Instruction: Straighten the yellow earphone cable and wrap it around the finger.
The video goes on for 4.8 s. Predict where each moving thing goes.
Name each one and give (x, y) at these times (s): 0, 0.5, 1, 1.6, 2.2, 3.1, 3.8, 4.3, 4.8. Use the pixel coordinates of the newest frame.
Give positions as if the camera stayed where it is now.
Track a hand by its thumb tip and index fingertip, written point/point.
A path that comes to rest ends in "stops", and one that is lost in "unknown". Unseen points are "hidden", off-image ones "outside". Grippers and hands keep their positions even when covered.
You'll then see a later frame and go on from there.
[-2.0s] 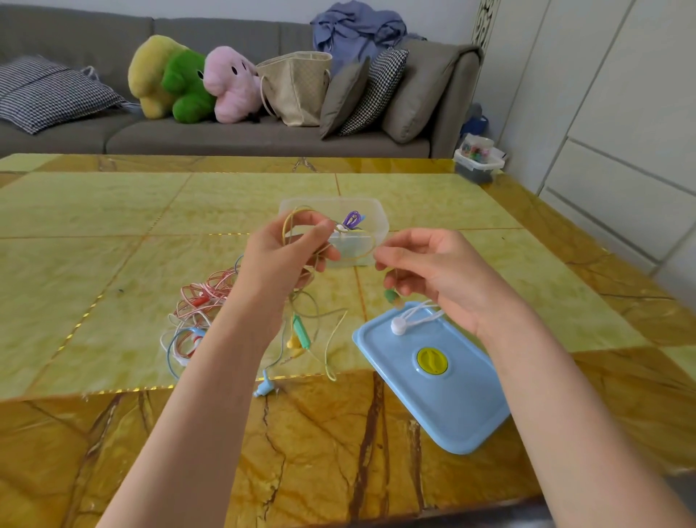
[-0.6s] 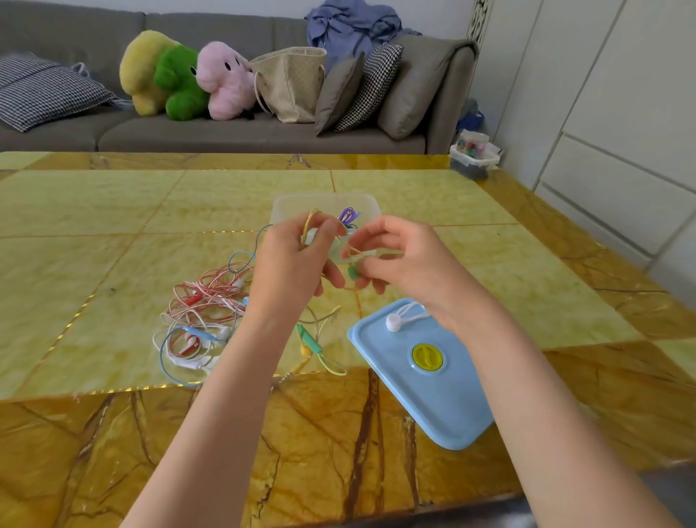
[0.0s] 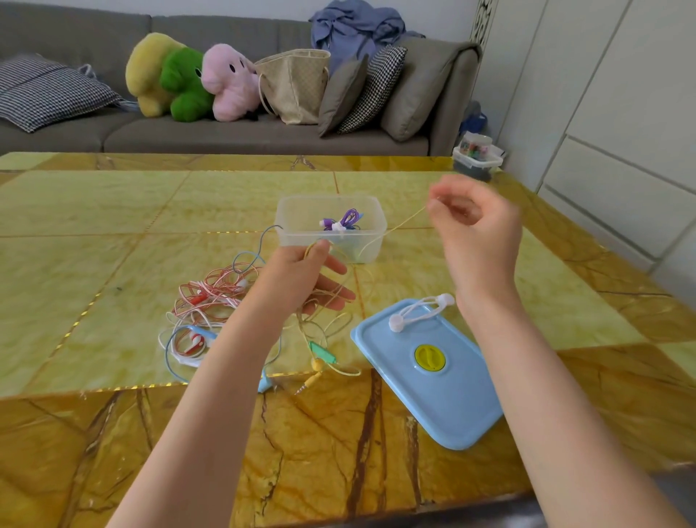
yellow earphone cable with green earbuds: (326, 296) (318, 280) (334, 286) (318, 283) (315, 288) (334, 299) (366, 282) (361, 301) (348, 277)
left hand: (326, 240)/(344, 271) (280, 229)/(318, 247) (340, 233)/(349, 243) (291, 252)/(295, 257) (298, 225)/(310, 220) (363, 250)/(355, 253) (360, 278)/(363, 265) (330, 245)/(361, 266) (322, 224)/(344, 209)
right hand: (431, 204)/(426, 189) (443, 200)/(443, 192) (345, 263)/(349, 268) (391, 219)/(411, 233) (380, 249)/(374, 253) (364, 259)/(366, 273) (412, 190)/(415, 202) (419, 185)/(424, 202) (423, 204)/(430, 218)

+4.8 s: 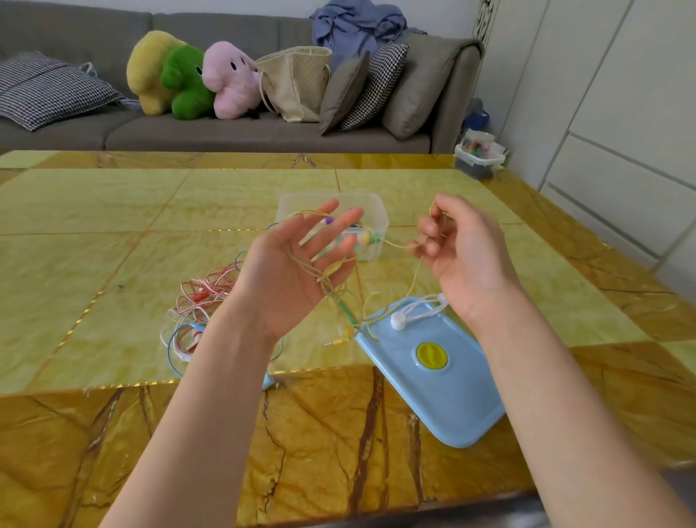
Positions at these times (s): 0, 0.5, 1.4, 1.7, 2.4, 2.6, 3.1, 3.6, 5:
yellow earphone cable with green earbuds: (350, 274) (345, 300) (379, 262) (345, 257) (357, 275) (369, 232) (375, 222) (404, 233) (367, 274)
left hand: (324, 221)/(347, 206) (317, 213)/(350, 213) (306, 201)/(311, 195) (356, 241)/(359, 242) (354, 238)/(352, 255) (280, 209)/(287, 220) (230, 195)/(233, 187) (338, 274)/(331, 278) (330, 212)/(338, 245)
right hand: (426, 201)/(433, 214) (438, 203)/(434, 208) (354, 248)/(365, 272) (352, 271)/(327, 258) (374, 232)/(365, 248) (409, 220)/(397, 232) (449, 236)/(447, 231) (466, 202)/(456, 205) (380, 249)/(385, 222)

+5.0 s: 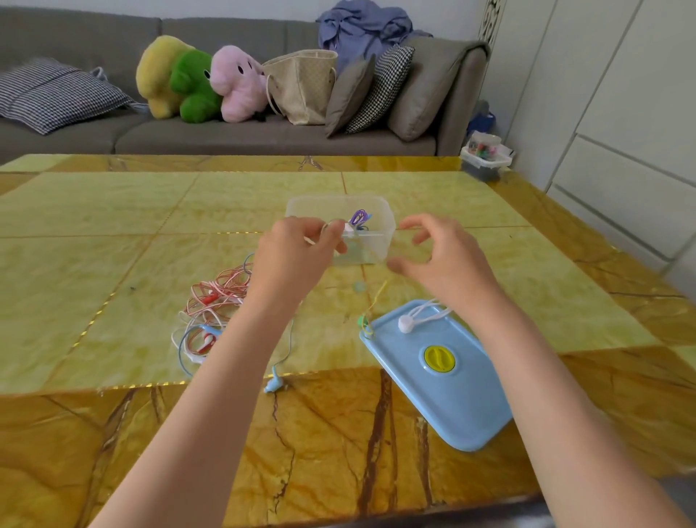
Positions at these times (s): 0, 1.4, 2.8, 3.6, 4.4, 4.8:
yellow earphone cable with green earbuds: (375, 278) (369, 298) (388, 301) (362, 293) (366, 285) (376, 266)
left hand: (339, 216)/(347, 249) (364, 275)/(365, 269) (360, 221)/(369, 241) (368, 246)/(370, 255) (355, 259)/(360, 277) (345, 263)/(349, 274)
right hand: (387, 252)/(392, 226) (423, 255)/(415, 255) (417, 206)/(423, 242) (395, 232)/(379, 224) (384, 256)/(368, 245) (449, 200)/(450, 207)

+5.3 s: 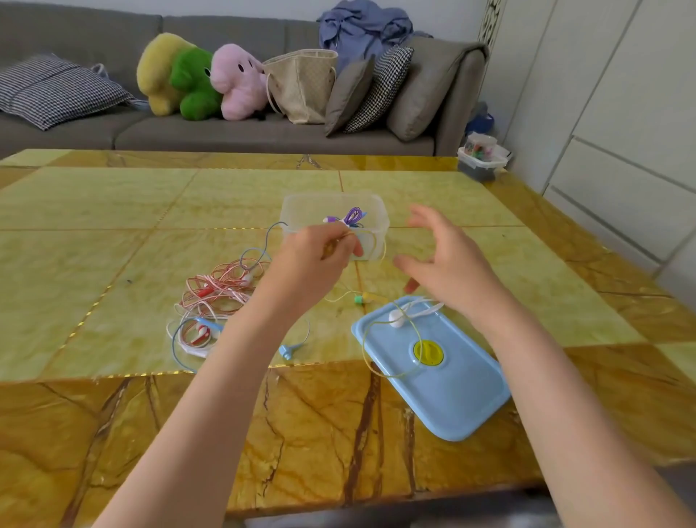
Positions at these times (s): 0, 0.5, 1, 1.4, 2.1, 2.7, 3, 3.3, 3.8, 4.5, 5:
yellow earphone cable with green earbuds: (375, 294) (385, 287) (370, 277) (359, 289) (329, 282) (348, 273) (373, 266) (382, 271) (342, 263) (328, 275) (377, 266)
left hand: (349, 235)/(361, 253) (337, 270)/(349, 256) (360, 246)/(366, 265) (362, 257)/(380, 254) (311, 211)/(329, 205) (338, 231)/(361, 218) (374, 231)/(403, 233) (391, 246)/(422, 261) (347, 209)/(368, 182) (307, 197)/(308, 170) (380, 241)/(420, 261)
right hand: (394, 255)/(398, 210) (429, 214)/(418, 220) (361, 240)/(364, 247) (365, 225)/(364, 227) (325, 278)/(326, 297) (367, 244)/(349, 241) (395, 207)/(389, 209) (404, 197)/(428, 232) (342, 256)/(348, 296) (339, 271)/(334, 282) (391, 231)/(398, 232)

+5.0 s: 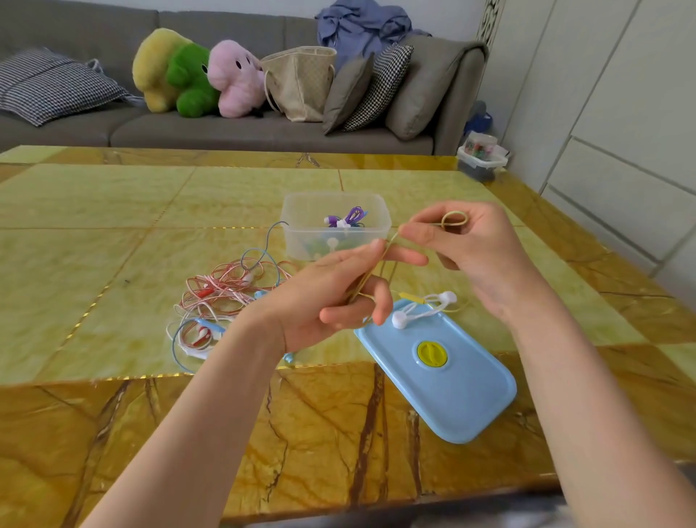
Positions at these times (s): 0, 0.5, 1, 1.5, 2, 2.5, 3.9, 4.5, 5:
yellow earphone cable with green earbuds: (383, 267) (354, 253) (356, 288) (385, 269) (346, 251) (359, 285) (343, 259) (394, 291) (342, 229)
left hand: (387, 242)/(427, 262) (337, 185)/(376, 156) (372, 257)/(399, 255) (393, 247)/(439, 251) (345, 210)/(361, 186) (368, 260)/(392, 263) (338, 275)/(360, 219) (385, 311)/(445, 291) (342, 237)/(366, 187)
right hand: (397, 232)/(404, 233) (381, 237)/(381, 263) (364, 237)/(357, 254) (405, 205)/(401, 220) (341, 274)/(337, 298) (374, 240)/(370, 243) (365, 242)/(367, 259) (398, 224)/(409, 233) (352, 258)/(352, 287)

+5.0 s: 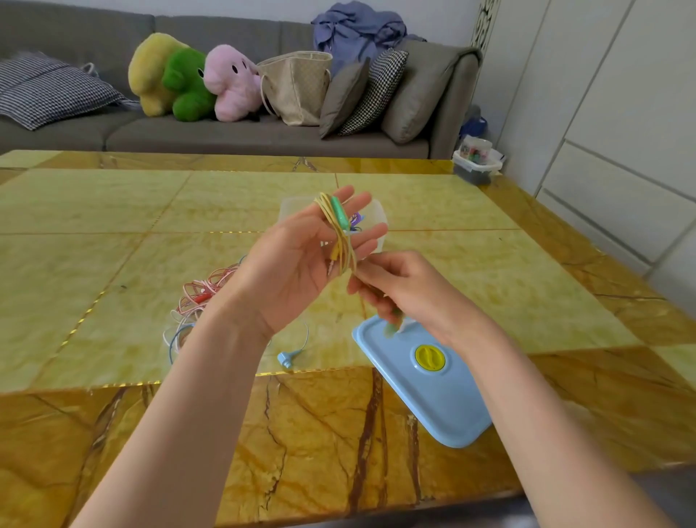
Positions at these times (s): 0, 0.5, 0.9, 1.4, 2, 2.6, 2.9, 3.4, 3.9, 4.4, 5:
yellow earphone cable with green earbuds: (340, 234) (345, 280) (364, 283) (366, 278) (364, 298) (377, 302) (368, 286) (376, 304) (367, 307) (366, 318) (367, 289)
left hand: (340, 242)/(363, 193) (349, 274)/(380, 279) (368, 275)/(382, 269) (372, 270)/(394, 251) (358, 288)/(368, 289) (405, 307)/(402, 317) (388, 284)/(392, 300) (394, 301)/(402, 307) (372, 312)/(374, 329) (373, 333)/(368, 346) (380, 281)/(391, 284)
right hand: (350, 263)/(350, 292) (354, 280)/(346, 277) (355, 267)/(360, 260) (369, 232)/(350, 245) (372, 293)/(376, 280) (380, 272)/(385, 263) (376, 259)/(381, 250) (354, 271)/(362, 285) (366, 295)/(370, 293) (364, 336)/(361, 317) (379, 277)/(382, 276)

